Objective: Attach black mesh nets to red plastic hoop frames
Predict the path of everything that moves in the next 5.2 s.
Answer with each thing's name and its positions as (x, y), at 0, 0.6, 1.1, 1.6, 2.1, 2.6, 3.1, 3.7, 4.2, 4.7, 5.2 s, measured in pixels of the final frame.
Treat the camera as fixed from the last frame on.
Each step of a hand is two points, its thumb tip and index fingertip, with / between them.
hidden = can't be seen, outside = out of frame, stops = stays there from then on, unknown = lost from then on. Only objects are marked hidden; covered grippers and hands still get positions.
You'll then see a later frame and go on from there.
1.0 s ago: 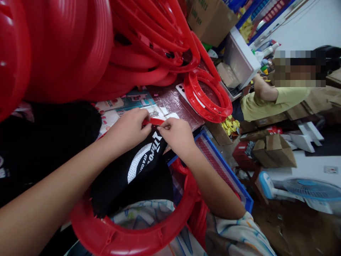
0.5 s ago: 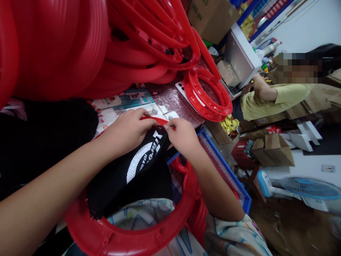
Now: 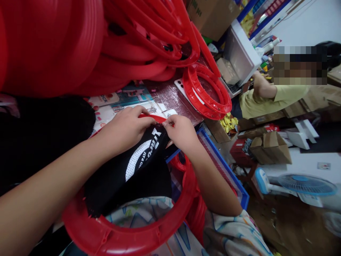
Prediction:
red plastic hoop frame: (129, 187) (126, 182) (123, 178) (124, 179) (125, 180) (125, 180) (126, 179) (126, 179) (126, 178) (125, 182) (126, 183)
black mesh net with white logo: (126, 167) (111, 168) (111, 168) (118, 170) (121, 170) (122, 170) (122, 169) (124, 168) (121, 170) (122, 174) (123, 175)
right hand: (164, 122)/(164, 126) (144, 135)/(149, 135) (132, 133)/(138, 135) (148, 127)/(149, 116) (152, 118)/(147, 111) (152, 115)/(146, 110) (151, 114)/(149, 111) (160, 112)/(160, 119) (153, 126)/(157, 129) (150, 125)/(153, 128) (156, 116)/(157, 122)

